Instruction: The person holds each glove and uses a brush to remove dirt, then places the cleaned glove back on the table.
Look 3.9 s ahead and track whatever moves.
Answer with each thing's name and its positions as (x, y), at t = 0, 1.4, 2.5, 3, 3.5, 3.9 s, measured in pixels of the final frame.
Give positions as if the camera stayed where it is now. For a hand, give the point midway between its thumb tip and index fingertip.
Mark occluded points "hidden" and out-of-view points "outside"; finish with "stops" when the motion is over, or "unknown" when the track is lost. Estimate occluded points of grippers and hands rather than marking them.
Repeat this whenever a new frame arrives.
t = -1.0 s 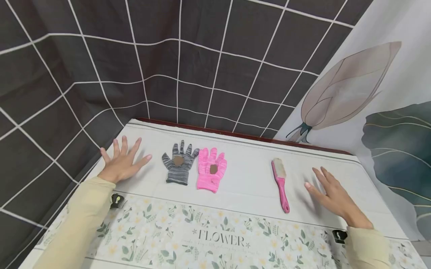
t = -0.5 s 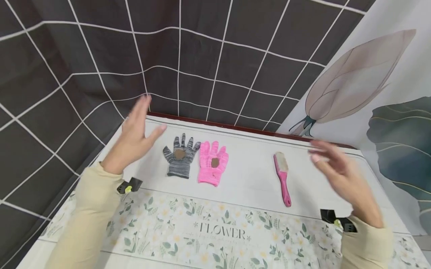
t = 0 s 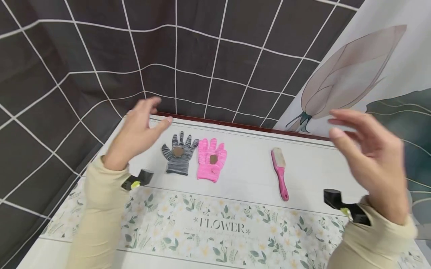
pink knit glove: (211, 161) (218, 152) (221, 139) stops
pink cleaning brush: (280, 172) (257, 157) (243, 147) (248, 146) (254, 146) (242, 147)
oval brown dirt patch: (213, 159) (221, 151) hidden hidden (230, 134) hidden
left hand: (169, 107) (216, 148) (228, 132) (226, 133) (223, 132) (230, 134)

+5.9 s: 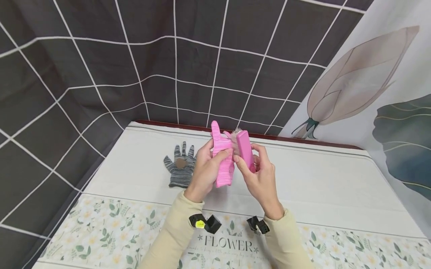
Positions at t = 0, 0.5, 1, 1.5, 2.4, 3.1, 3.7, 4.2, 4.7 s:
pink knit glove: (224, 156) (218, 152) (222, 154) (221, 149) (228, 149) (228, 155) (224, 151) (232, 151) (233, 157)
oval brown dirt patch: (230, 148) (228, 147) hidden hidden (212, 210) stops
brown dirt patch: hidden hidden hidden hidden hidden hidden (224, 145) (231, 148) (238, 151)
left hand: (233, 144) (224, 141) (230, 144) (225, 142) (225, 142) (233, 148) (226, 147) (237, 150) (237, 152)

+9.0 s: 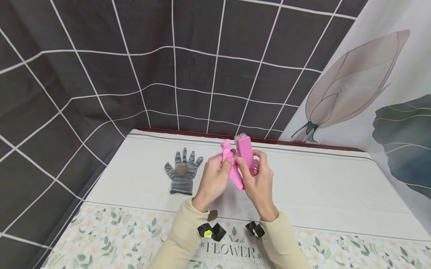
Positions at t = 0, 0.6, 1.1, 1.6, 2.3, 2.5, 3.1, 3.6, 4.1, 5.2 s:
pink cleaning brush: (248, 163) (252, 163) (243, 164) (252, 163) (242, 165) (246, 165) (253, 165) (250, 165) (252, 165) (258, 164)
right hand: (246, 158) (251, 156) (243, 160) (251, 157) (244, 159) (245, 158) (252, 157) (249, 157) (250, 157) (257, 154)

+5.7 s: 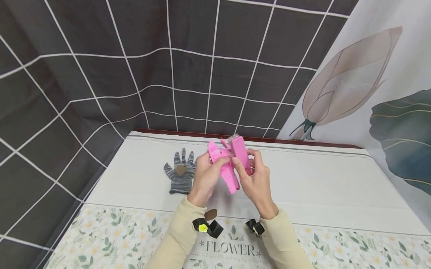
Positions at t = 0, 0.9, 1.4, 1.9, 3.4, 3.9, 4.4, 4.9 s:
pink knit glove: (225, 165) (224, 166) (224, 164) (227, 165) (217, 171) (217, 177) (214, 182) (214, 182)
pink cleaning brush: (243, 164) (251, 162) (248, 162) (248, 163) (278, 161) (274, 163) stops
brown dirt patch: (235, 159) (233, 156) hidden hidden (234, 177) stops
left hand: (232, 156) (232, 163) (233, 162) (231, 168) (213, 158) (211, 162) (181, 164) (181, 172)
right hand: (241, 157) (250, 155) (245, 157) (245, 158) (279, 147) (275, 148) stops

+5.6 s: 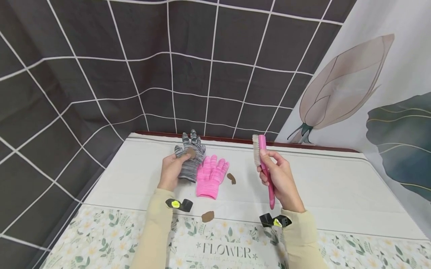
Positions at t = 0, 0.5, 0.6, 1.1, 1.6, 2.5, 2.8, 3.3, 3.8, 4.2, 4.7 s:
gray striped knit glove: (191, 158) (211, 155) (215, 155) (226, 158) (226, 158) (226, 160) (227, 161) (228, 164) (229, 163) (230, 166) (227, 166)
pink cleaning brush: (265, 167) (252, 167) (248, 167) (238, 166) (245, 164) (252, 164) (253, 162) (242, 164) (252, 164) (256, 166) (246, 165)
left hand: (191, 155) (209, 149) (214, 149) (231, 156) (233, 161) (227, 151) (228, 153) (232, 156) (228, 153) stops
right hand: (264, 155) (251, 156) (247, 157) (238, 159) (243, 156) (252, 154) (252, 153) (242, 158) (251, 155) (256, 155) (245, 157)

